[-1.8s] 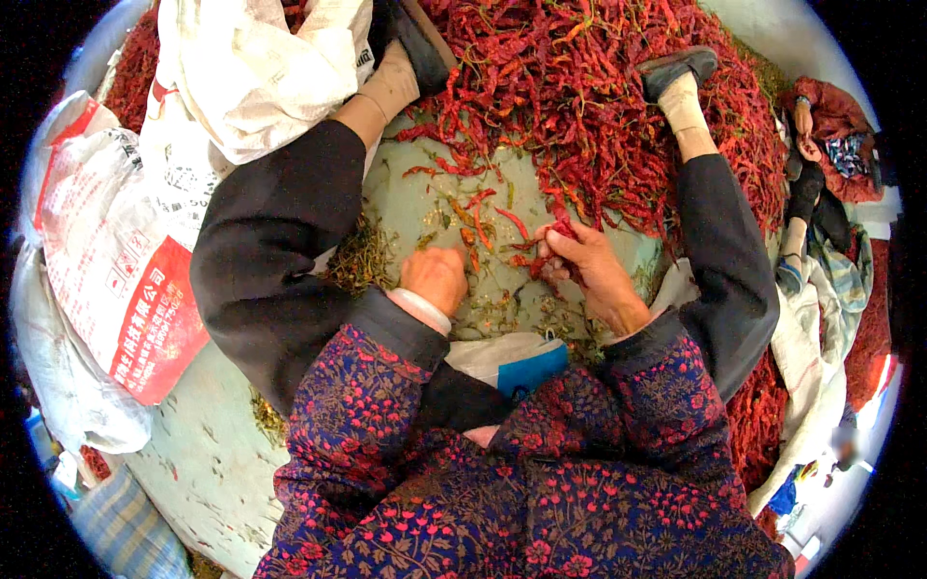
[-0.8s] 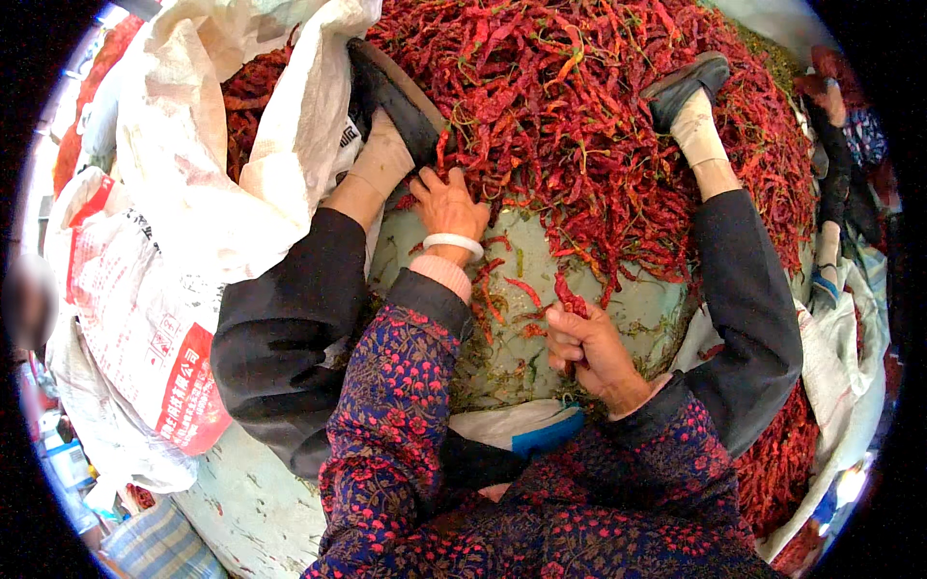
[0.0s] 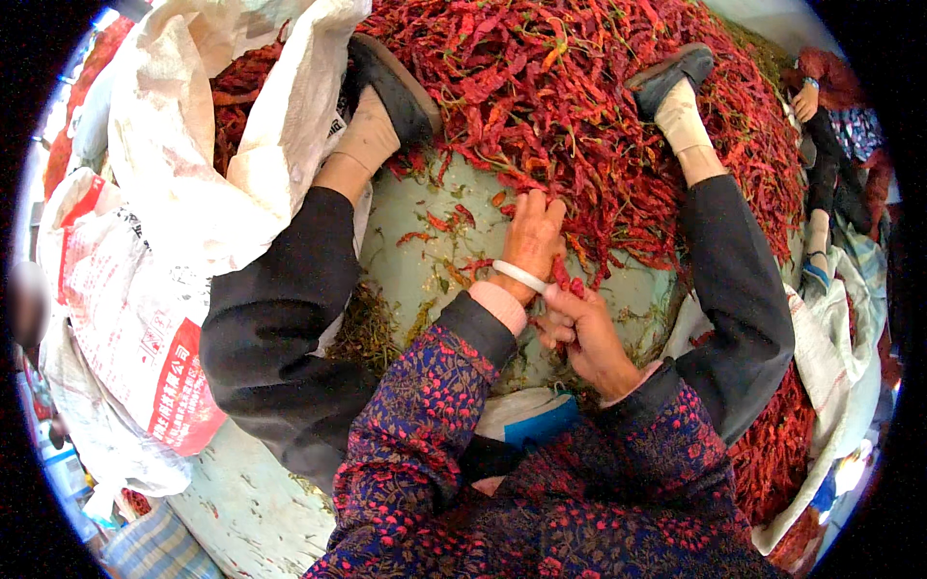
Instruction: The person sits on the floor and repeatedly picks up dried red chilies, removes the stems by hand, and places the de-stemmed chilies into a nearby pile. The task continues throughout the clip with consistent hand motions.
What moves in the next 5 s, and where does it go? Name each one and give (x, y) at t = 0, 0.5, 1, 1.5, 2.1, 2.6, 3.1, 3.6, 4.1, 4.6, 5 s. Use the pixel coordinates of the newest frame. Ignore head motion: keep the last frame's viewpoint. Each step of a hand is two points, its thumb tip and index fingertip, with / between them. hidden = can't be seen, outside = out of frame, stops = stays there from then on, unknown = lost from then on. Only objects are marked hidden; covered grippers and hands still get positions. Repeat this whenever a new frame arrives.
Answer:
bunch of dried red chilies: (568, 285) (620, 308) (604, 292) (594, 296) (572, 313) (556, 306) (590, 320) (561, 323) (575, 311) (567, 331) (603, 330)
left hand: (549, 236)/(553, 216) (513, 259)/(543, 243) (539, 329)/(560, 320) (526, 301)/(561, 282) (528, 323)/(548, 309) (532, 321)/(533, 320) (486, 288)/(500, 278) (520, 334)/(534, 333) (419, 317)/(420, 302) (506, 351)/(516, 343) (465, 344)/(479, 333)
right hand: (552, 287)/(557, 297) (627, 287)/(613, 299) (598, 265)/(579, 263) (576, 286)/(571, 285) (553, 319)/(555, 330) (546, 317)/(555, 316) (570, 307)/(565, 315) (545, 306)/(533, 305) (554, 302)/(550, 293) (540, 336)/(535, 322) (580, 329)/(581, 313)

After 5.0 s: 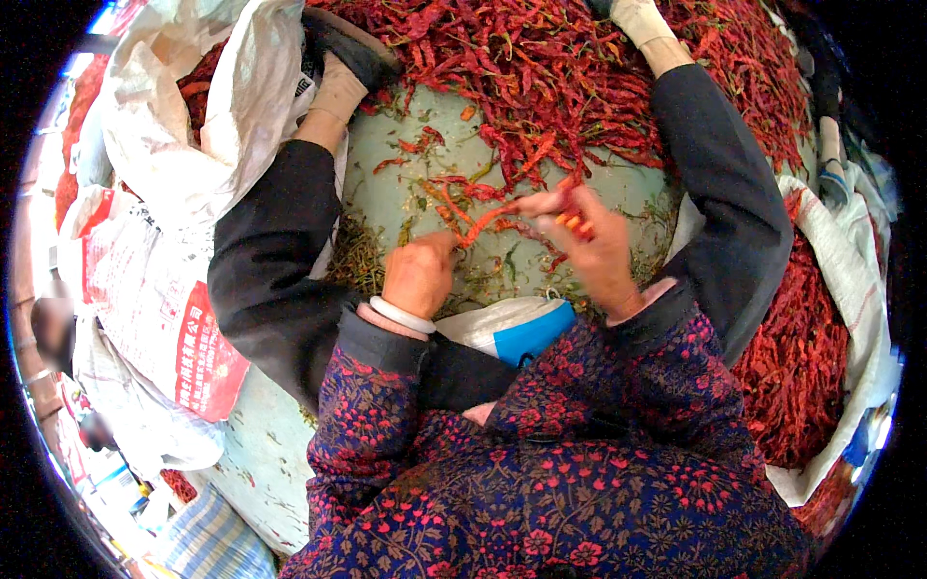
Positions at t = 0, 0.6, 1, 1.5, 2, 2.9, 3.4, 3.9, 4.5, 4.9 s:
bunch of dried red chilies: (574, 217) (521, 246) (516, 242) (548, 253) (563, 243) (575, 212) (566, 195) (571, 193) (552, 213) (547, 216)
dried red chili: hidden hidden hidden hidden hidden (495, 167) (521, 185) (539, 201) hidden hidden
left hand: (443, 254)/(456, 242) (487, 262)/(484, 264) (477, 248)/(472, 252) (424, 252)/(439, 236) (519, 210)/(513, 200) (481, 197)/(492, 189) (505, 213)/(512, 195) (446, 196)/(457, 174) (498, 201)/(521, 185) (499, 205)/(501, 200)
right hand: (547, 218)/(546, 201) (507, 262)/(518, 249) (496, 262)/(508, 256) (529, 229)/(516, 233) (538, 224)/(537, 222) (548, 196)/(554, 187) (538, 184)/(543, 176) (552, 172)/(544, 163) (530, 207)/(525, 201) (525, 209)/(525, 206)

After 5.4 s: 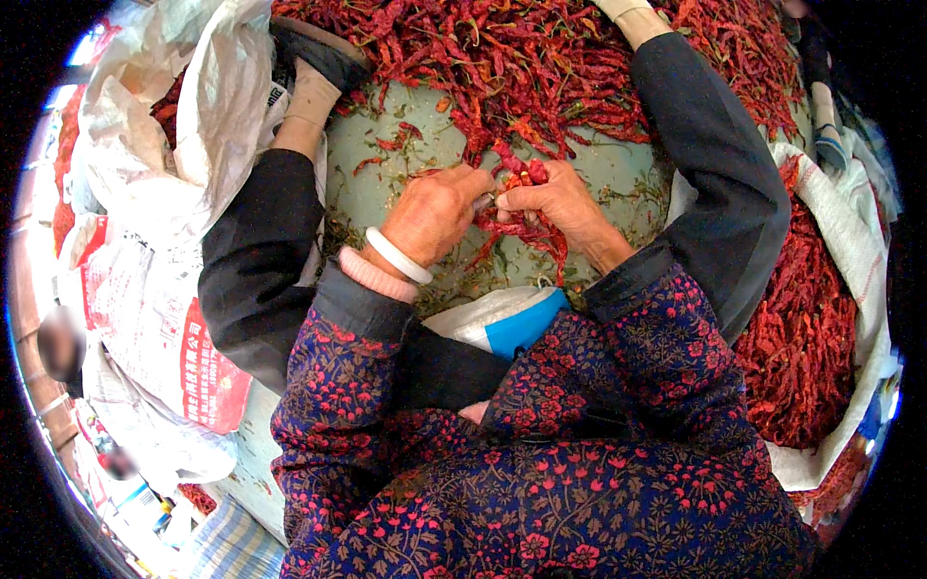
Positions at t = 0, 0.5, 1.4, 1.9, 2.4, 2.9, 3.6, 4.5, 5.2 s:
bunch of dried red chilies: (527, 207) (517, 217) (527, 220) (529, 224) (527, 222) (565, 199) (575, 204) (558, 194) (541, 189)
dried red chili: hidden hidden hidden hidden hidden hidden hidden (456, 138) (492, 156)
left hand: (477, 199)/(488, 187) (440, 175)/(437, 175) (467, 205)/(482, 191) (470, 226)/(484, 208) (484, 220)/(481, 217) (370, 249)/(376, 238) (421, 193)/(428, 176) (452, 169)/(449, 171) (483, 189)/(488, 179)
right hand: (504, 199)/(504, 201) (503, 216)/(511, 219) (498, 214)/(495, 221) (501, 219)/(497, 225) (501, 214)/(503, 226) (543, 172)/(533, 170) (567, 141)/(573, 163) (532, 155)/(537, 170) (507, 173)/(507, 153)

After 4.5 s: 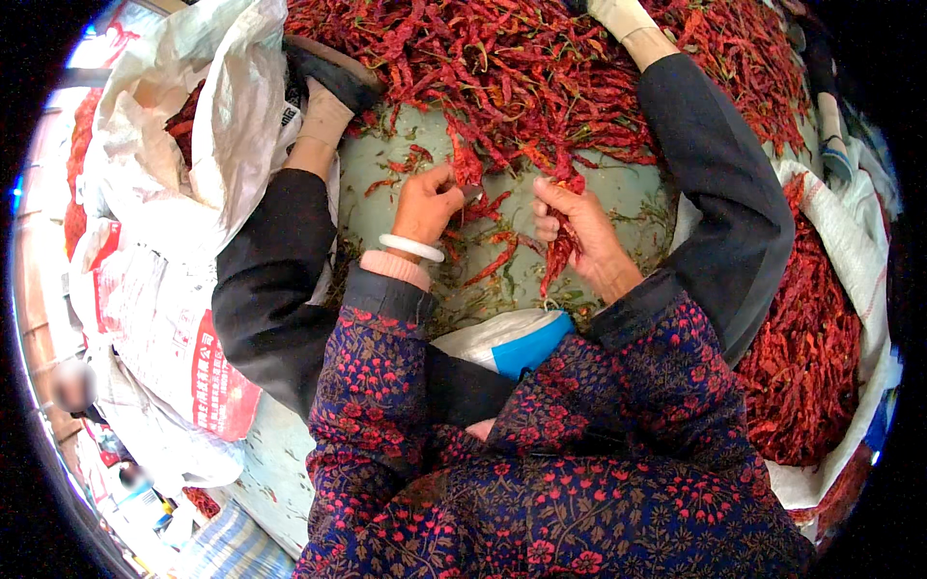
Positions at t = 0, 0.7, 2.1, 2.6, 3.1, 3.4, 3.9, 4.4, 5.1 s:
bunch of dried red chilies: (563, 220) (547, 215) (542, 226) (521, 265) (515, 274) (516, 284) (536, 247) stops
dried red chili: (465, 162) (500, 182) hidden hidden hidden hidden hidden hidden hidden
left hand: (461, 193)/(458, 195) (491, 214)/(496, 203) (469, 207)/(492, 191) (456, 257)/(467, 250) (477, 262)/(473, 263) (413, 233)/(413, 230) (419, 221)/(421, 210) (446, 191)/(442, 187) (498, 244)/(510, 230)
right hand: (539, 181)/(543, 196) (514, 199)/(514, 178) (523, 201)/(519, 203) (501, 258)/(494, 253) (498, 264)/(501, 270) (487, 283)/(487, 277) (512, 234)/(501, 218) (514, 223)/(512, 212) (519, 222)/(510, 219)

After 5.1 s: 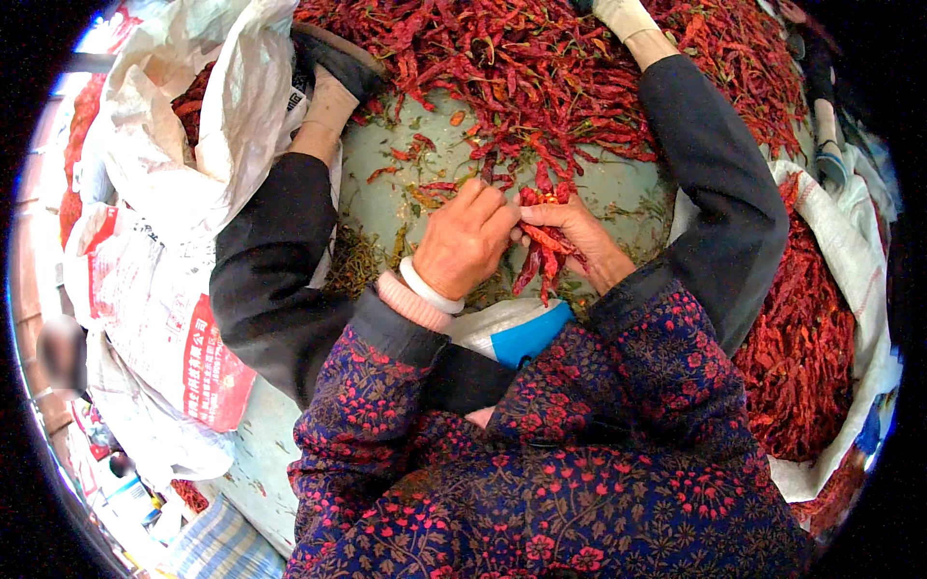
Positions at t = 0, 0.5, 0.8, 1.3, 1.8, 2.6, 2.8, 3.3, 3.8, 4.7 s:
bunch of dried red chilies: (545, 234) (547, 233) (543, 235) (535, 233) (529, 240) (563, 212) (558, 214) (548, 206) (537, 225) (585, 198)
left hand: (504, 229)/(517, 215) (490, 220)/(509, 200) (488, 230)/(505, 215) (498, 238)/(494, 238) (426, 223)/(424, 223) (470, 167)/(476, 148) (470, 163)/(474, 144) (466, 207)/(482, 197) (489, 233)/(499, 218) (386, 211)/(394, 196)
right hand: (524, 208)/(516, 206) (526, 219)/(515, 214) (520, 228)/(511, 224) (514, 227)/(514, 222) (507, 243)/(506, 226) (549, 191)/(541, 179) (543, 196)/(535, 182) (523, 220)/(518, 184) (515, 237)/(512, 217) (568, 188)/(568, 168)

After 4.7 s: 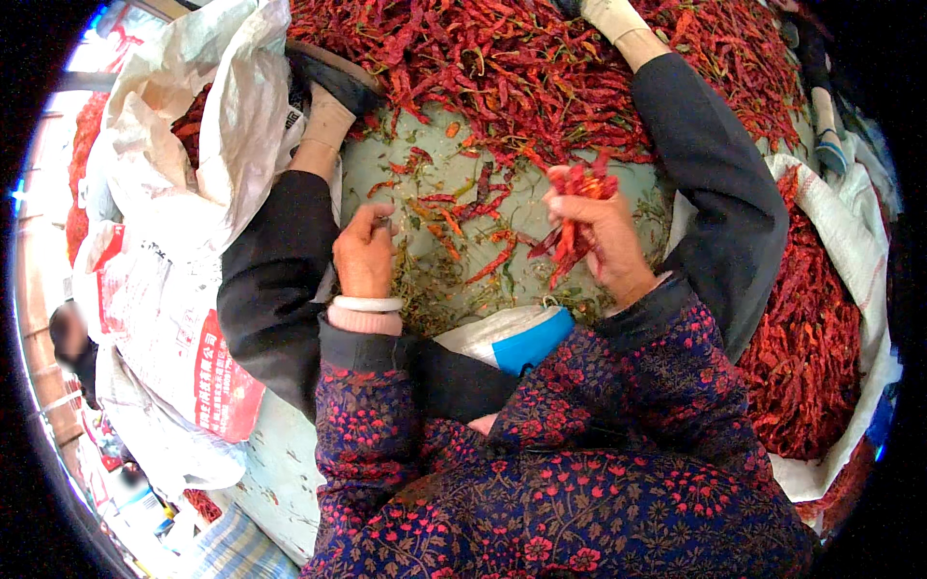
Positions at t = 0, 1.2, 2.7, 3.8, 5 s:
bunch of dried red chilies: (577, 206) (579, 210) (560, 221) (575, 206) (560, 213)
left hand: (383, 227)/(390, 211) (528, 188)/(535, 167) (508, 211)/(519, 196) (440, 206)/(456, 192) (507, 123)/(462, 102)
right hand: (558, 197)/(558, 176) (566, 184)/(561, 186) (539, 205)/(533, 200) (560, 182)/(558, 169) (542, 186)/(542, 183)

